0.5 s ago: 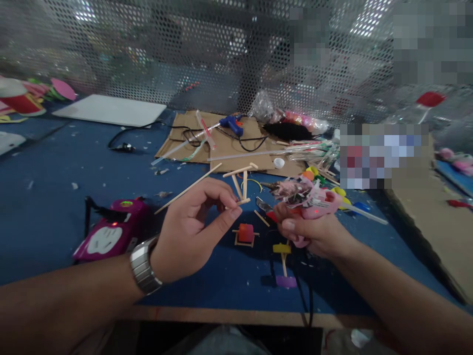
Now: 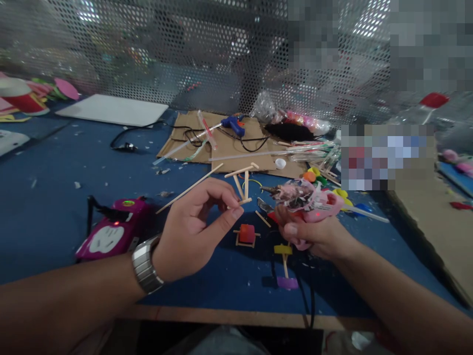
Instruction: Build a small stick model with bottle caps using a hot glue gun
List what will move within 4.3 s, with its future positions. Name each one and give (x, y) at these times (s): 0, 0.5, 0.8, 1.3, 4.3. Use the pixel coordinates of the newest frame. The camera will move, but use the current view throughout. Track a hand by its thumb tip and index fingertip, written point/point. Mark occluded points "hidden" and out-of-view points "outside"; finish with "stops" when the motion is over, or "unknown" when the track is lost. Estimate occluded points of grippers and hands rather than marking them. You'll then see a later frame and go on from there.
right hand: (280, 227)/(301, 234) (289, 239)/(287, 231) (299, 238)/(275, 212) (290, 238)/(278, 219) unknown

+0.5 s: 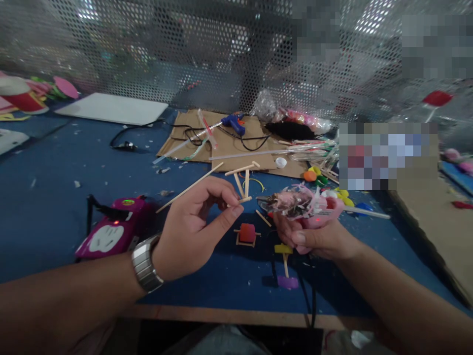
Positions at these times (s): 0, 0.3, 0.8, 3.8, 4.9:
wooden stick frame with V-shaped struts: (243, 181) (243, 182) (246, 184) (251, 186) (252, 186)
left hand: (238, 207)/(234, 207) (238, 206)/(236, 208) (242, 209)/(238, 211) (244, 213)/(241, 215) (244, 210)/(242, 215)
right hand: (290, 239)/(287, 231) (299, 238)/(275, 211) (291, 237)/(279, 218) unknown

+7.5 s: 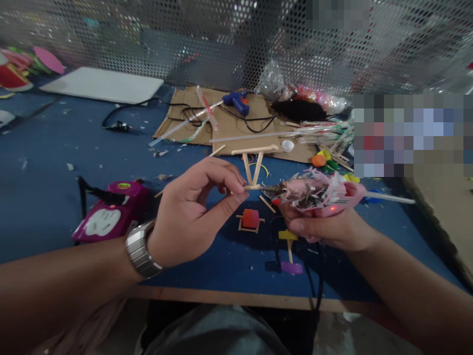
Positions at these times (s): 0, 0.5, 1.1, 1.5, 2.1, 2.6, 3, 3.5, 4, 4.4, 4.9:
left hand: (243, 194)/(242, 196) (246, 196)/(243, 196) (249, 193)/(245, 198) (249, 193)/(245, 199) (245, 197)/(246, 200) (245, 196)/(246, 200) (244, 195)/(244, 200) (246, 195)/(244, 201) (243, 195)/(243, 201) (243, 194)/(243, 200) (244, 195)/(248, 204)
right hand: (287, 225)/(295, 216) (286, 224)/(293, 216) (290, 227)/(290, 213) (290, 224)/(280, 200) (294, 226)/(285, 206) (293, 229)/(286, 209) (294, 224)/(285, 210) (293, 222)/(283, 207) stops

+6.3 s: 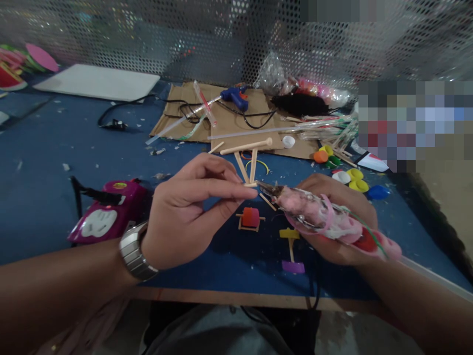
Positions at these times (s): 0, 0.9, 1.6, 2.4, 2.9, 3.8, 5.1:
pink hot glue gun: (325, 217) (326, 227) (325, 227) (323, 228) (320, 230) (324, 228) (320, 232)
left hand: (242, 194)/(261, 201) (243, 194)/(262, 198) (243, 194)/(264, 199) (244, 196)/(261, 196) (245, 197)/(263, 197) (248, 194)/(258, 196) (260, 206)/(240, 200)
right hand: (291, 221)/(293, 217) (296, 222)/(300, 220) (297, 219)/(302, 217) (298, 214)/(304, 217) (310, 205)/(306, 217) (306, 206)/(308, 216) (306, 209)/(306, 220)

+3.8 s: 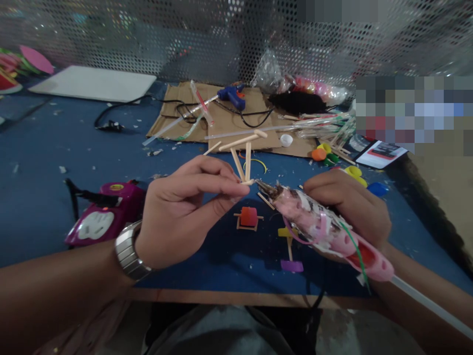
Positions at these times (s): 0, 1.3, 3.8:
wooden stick frame with V-shaped struts: (243, 159) (250, 163) (234, 155)
pink hot glue gun: (321, 226) (317, 230) (303, 166)
left hand: (244, 193)/(254, 195) (256, 205)/(236, 200) (239, 183)/(225, 179)
right hand: (303, 205)/(305, 215) (303, 207)/(303, 219) (288, 171)/(286, 171)

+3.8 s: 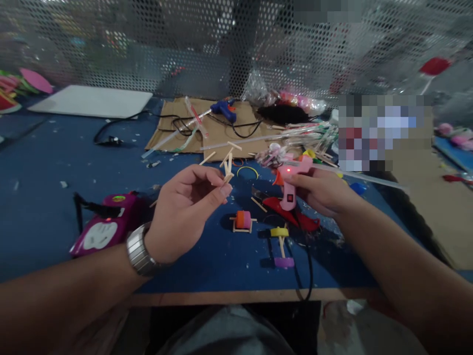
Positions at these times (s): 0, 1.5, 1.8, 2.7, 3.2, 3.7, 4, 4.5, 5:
wooden stick frame with V-shaped struts: (228, 165) (236, 168) (237, 179) (243, 201) stops
pink hot glue gun: (290, 172) (280, 179) stops
orange and pink bottle-cap wheel in a stick frame: (242, 221) (241, 222) (263, 215) (257, 206) (256, 207) (255, 207) (252, 208) (255, 206) (255, 205)
left hand: (233, 189)/(221, 186) (233, 188)/(230, 182) (237, 189)/(231, 185) (250, 206)/(241, 201) (255, 209)/(242, 203) (256, 211)/(242, 203) (259, 211)/(242, 203) (254, 208)/(241, 202) (252, 208)/(241, 204)
right hand: (277, 177)/(277, 176) (254, 222)/(239, 226) (268, 230)/(262, 205) (266, 224)/(264, 198) (266, 223)/(261, 196) (266, 223)/(260, 200) (265, 221)/(256, 202) (266, 223)/(260, 197) (265, 225)/(261, 197)

